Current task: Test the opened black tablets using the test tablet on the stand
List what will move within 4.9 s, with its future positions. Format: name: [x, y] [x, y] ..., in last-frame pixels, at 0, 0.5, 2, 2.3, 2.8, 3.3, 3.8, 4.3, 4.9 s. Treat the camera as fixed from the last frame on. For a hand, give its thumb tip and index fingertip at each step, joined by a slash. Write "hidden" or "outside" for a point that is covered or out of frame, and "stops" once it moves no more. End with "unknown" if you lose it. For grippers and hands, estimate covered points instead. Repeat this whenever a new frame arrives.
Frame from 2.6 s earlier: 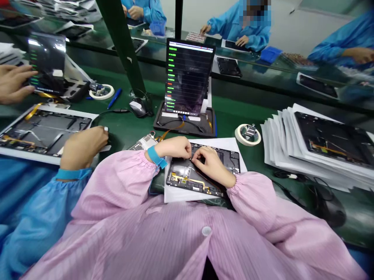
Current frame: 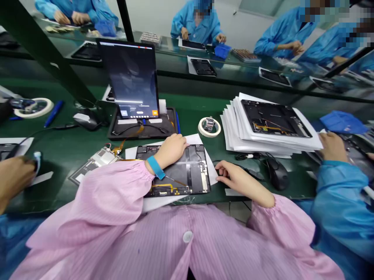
opened black tablet on white sheet: [173, 170] [173, 168] [178, 175] [179, 175] [174, 173] stops
black plug-in test cable: [219, 166] [218, 166] [208, 170] [212, 172] [214, 171] [212, 171] [211, 169] stops
left hand: [188, 144]/[183, 146] [185, 142]/[181, 144] [192, 146]/[189, 149] [192, 147]/[189, 150] [192, 148]/[188, 151] [191, 148]/[187, 151] [192, 148]/[189, 149] [119, 110]/[117, 106] [125, 113]/[126, 107]
right hand: [217, 178]/[215, 172] [221, 168]/[215, 168] [212, 173]/[209, 170] [212, 173]/[208, 166] [217, 173]/[212, 168] [215, 172]/[210, 168] [213, 173]/[209, 168] [213, 172]/[210, 166] [213, 172]/[211, 165]

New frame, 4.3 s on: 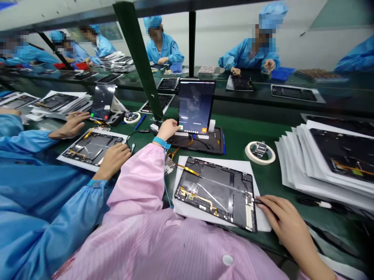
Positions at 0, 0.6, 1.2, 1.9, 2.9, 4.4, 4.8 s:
black plug-in test cable: [258, 201] [258, 200] [258, 200] [258, 201] [274, 207] [260, 197] [260, 205]
left hand: [178, 126]/[177, 124] [183, 129]/[184, 125] [188, 130]/[188, 120] [202, 125]/[200, 111] [240, 171]/[233, 173] [239, 171]/[233, 173] [244, 172]/[238, 175]
right hand: [261, 207]/[257, 199] [261, 207]/[259, 199] [262, 208]/[259, 199] [261, 207]/[259, 199] [274, 209]/[267, 203] [260, 199]/[256, 194] [256, 206]/[261, 190]

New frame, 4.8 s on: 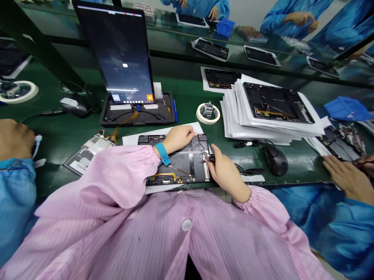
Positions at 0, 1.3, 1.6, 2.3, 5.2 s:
opened black tablet on white sheet: [175, 159] [184, 158] [181, 158] [177, 159] [187, 157]
black mouse adapter cable: [250, 171] [250, 171] [250, 171] [217, 166] [215, 164]

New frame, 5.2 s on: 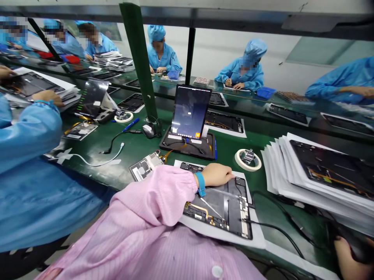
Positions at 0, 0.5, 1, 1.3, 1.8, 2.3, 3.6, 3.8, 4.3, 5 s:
opened black tablet on white sheet: [215, 200] [214, 198] [209, 197] [205, 197] [211, 199] [207, 197] [202, 198] [203, 197] [204, 197] [206, 196]
blue pen: [216, 146] [216, 146] [216, 146] [216, 146] [218, 145] [220, 144] [267, 201] [268, 201] [225, 161] [219, 152]
orange flex ribbon cable: hidden hidden hidden hidden hidden [185, 176] hidden hidden [167, 156] hidden
left hand: [235, 177]/[228, 178] [235, 176]/[228, 178] [234, 177]/[227, 178] [233, 178]/[226, 179] [232, 161]/[230, 159] [170, 131]/[169, 127] [196, 190]/[189, 184] [195, 185]/[189, 185] [192, 182]/[191, 184] [197, 156]/[194, 158]

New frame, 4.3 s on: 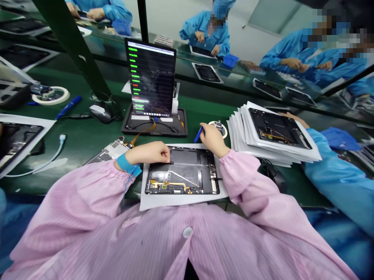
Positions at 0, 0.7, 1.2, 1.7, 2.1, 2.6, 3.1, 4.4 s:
opened black tablet on white sheet: [182, 171] [183, 169] [190, 145] [227, 60] [246, 77] stops
opened black tablet on white sheet: [279, 128] [279, 128] [279, 128] [279, 128] [279, 128] [284, 129] [286, 127] [195, 164]
blue pen: [199, 135] [192, 126] stops
orange flex ribbon cable: [136, 140] hidden hidden hidden [170, 138] [150, 147] [150, 147] hidden
left hand: [168, 162]/[168, 164] [169, 135]/[167, 137] [149, 112]/[151, 113] [165, 124]/[166, 126] [176, 139]/[177, 138] [252, 145]/[252, 146] [275, 122]/[268, 130] [155, 136]/[157, 137]
right hand: [204, 132]/[200, 124] [190, 146]/[191, 143] [211, 125]/[212, 128] [230, 71]/[230, 75] [268, 138]/[268, 135] [265, 146]/[260, 140] [285, 133]/[279, 133] [224, 161]/[218, 157]

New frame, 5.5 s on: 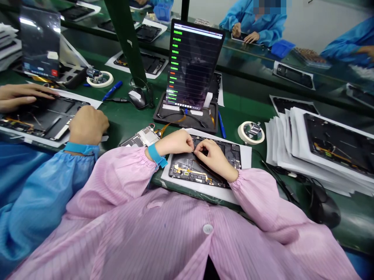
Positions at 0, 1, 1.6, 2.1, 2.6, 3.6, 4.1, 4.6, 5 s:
opened black tablet on white sheet: [205, 162] [210, 166] [218, 169] [211, 163] [218, 169] [220, 172] [219, 171] stops
black plug-in test cable: [280, 183] [280, 183] [276, 175] [273, 170] [258, 182] [252, 178] stops
orange flex ribbon cable: [165, 129] [186, 147] stops
left hand: [190, 150]/[192, 152] [204, 132]/[205, 122] [228, 137]/[228, 137] [225, 143]/[221, 141] [231, 149]/[225, 149] stops
right hand: [196, 151]/[196, 152] [198, 148]/[199, 150] [215, 166]/[213, 164] [264, 182]/[265, 180] [259, 183]/[253, 180] [250, 182]/[245, 176] [247, 180]/[243, 171] [257, 183]/[248, 176] [253, 182]/[245, 174]

